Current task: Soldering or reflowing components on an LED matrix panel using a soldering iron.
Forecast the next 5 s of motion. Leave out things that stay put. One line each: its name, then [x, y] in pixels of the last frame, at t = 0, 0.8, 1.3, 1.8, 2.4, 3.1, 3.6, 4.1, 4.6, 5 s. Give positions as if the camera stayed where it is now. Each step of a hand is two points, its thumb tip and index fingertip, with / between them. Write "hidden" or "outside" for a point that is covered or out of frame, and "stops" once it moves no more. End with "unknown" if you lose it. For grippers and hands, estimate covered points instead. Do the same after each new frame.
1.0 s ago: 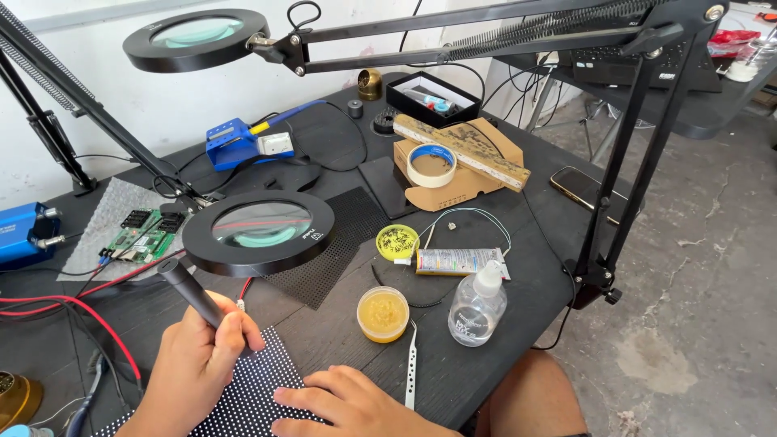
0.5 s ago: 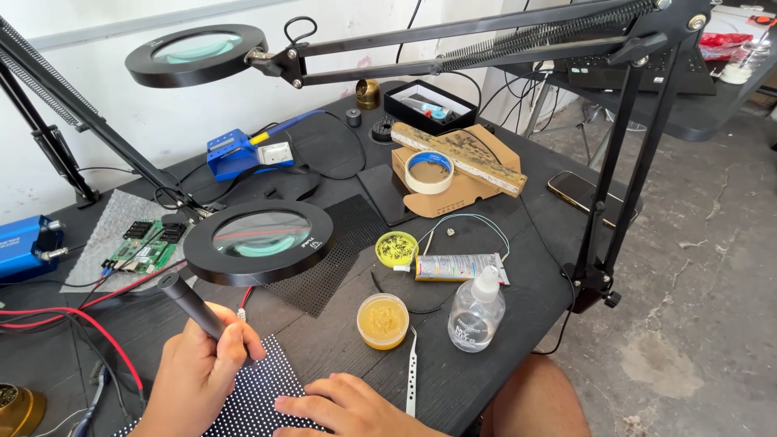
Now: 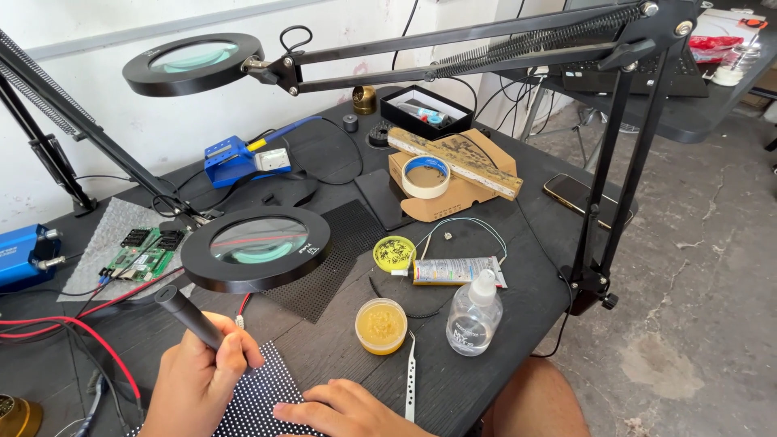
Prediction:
left hand: [235, 341]/[238, 343] [233, 340]/[242, 348] [232, 338]/[242, 351] [227, 335]/[243, 355] [221, 332]/[235, 353] [225, 336]/[245, 358] stops
right hand: outside/[282, 412] outside/[281, 412] outside/[281, 411] outside/[281, 411] outside/[283, 411] outside/[281, 422] [305, 435]/[278, 436] stops

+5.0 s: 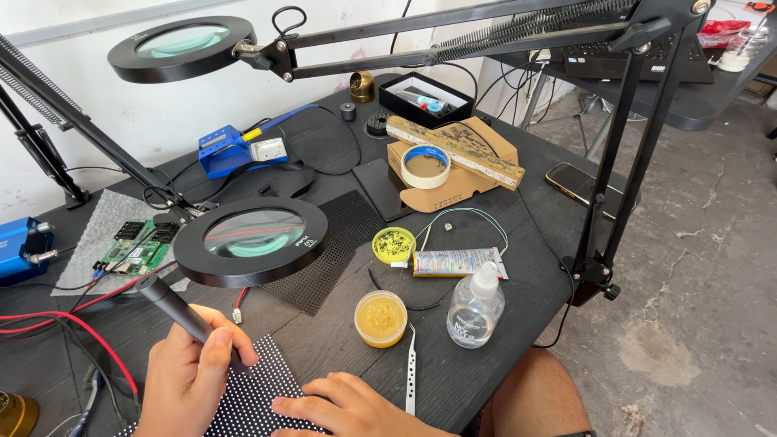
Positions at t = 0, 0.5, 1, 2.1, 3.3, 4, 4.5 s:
dark gray cylindrical pen-style tool: [187, 318] [181, 317] [186, 332] [183, 335] [197, 339] [206, 341] [206, 340]
left hand: [221, 330]/[243, 354] [220, 326]/[240, 353] [223, 344]/[243, 367] [220, 343]/[241, 367] [233, 351]/[250, 368] [241, 356]/[254, 370] [240, 355]/[254, 370]
right hand: [301, 432]/[275, 428] [301, 435]/[278, 417] outside/[280, 405] stops

